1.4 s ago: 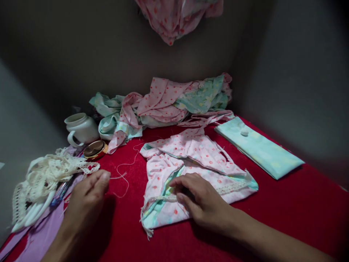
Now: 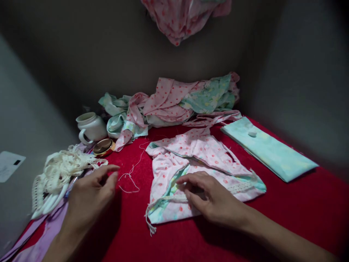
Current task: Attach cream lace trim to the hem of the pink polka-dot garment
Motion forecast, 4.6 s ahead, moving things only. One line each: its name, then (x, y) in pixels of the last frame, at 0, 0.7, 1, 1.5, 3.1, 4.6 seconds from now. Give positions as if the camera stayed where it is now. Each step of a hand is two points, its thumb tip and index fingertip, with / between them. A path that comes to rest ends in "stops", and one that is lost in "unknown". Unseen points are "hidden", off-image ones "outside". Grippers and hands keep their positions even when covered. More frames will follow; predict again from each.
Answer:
cream lace strip: (232, 188) (178, 195) (221, 192) (164, 218) (174, 189) (170, 200)
left hand: (118, 173)/(119, 169) (151, 215)/(151, 223) (150, 230)/(149, 236) (163, 226)/(160, 231) unknown
right hand: (188, 192)/(175, 185) (187, 193)/(179, 189) (176, 209)/(167, 211) (172, 216)/(164, 215) (177, 191)/(178, 205) (179, 202)/(170, 197)

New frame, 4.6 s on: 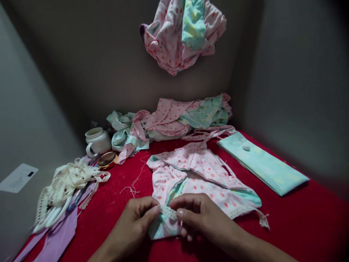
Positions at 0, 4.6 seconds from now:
cream lace strip: (169, 213) (190, 47)
left hand: (166, 208)/(162, 223) (120, 76)/(120, 62)
right hand: (177, 214)/(170, 209) (240, 56)/(244, 64)

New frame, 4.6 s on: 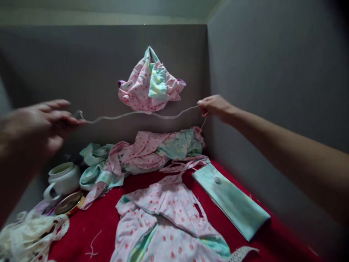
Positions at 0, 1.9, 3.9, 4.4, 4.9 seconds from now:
cream lace strip: (143, 113) outside outside outside outside
bundle of cream lace: (27, 237) (27, 246) outside outside (30, 194)
left hand: (88, 126)/(92, 113) (27, 236)/(27, 232) outside outside outside
right hand: (196, 108)/(198, 114) (91, 213)/(91, 218) outside outside (28, 215)/(16, 227)

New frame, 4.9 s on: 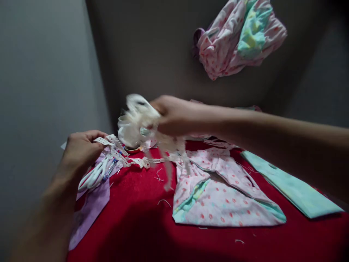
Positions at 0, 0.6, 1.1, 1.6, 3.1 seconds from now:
cream lace strip: (109, 141) (84, 151) (241, 245) (256, 210) (240, 204)
bundle of cream lace: (139, 120) (116, 160) (111, 158) stops
left hand: (109, 146)/(111, 139) (82, 151)/(89, 143) (215, 241)/(206, 257) (233, 216)/(221, 218) (201, 204)/(196, 218)
right hand: (157, 128)/(156, 132) (128, 151)/(123, 146) outside/(204, 235) (252, 210)/(258, 218) (266, 213)/(259, 215)

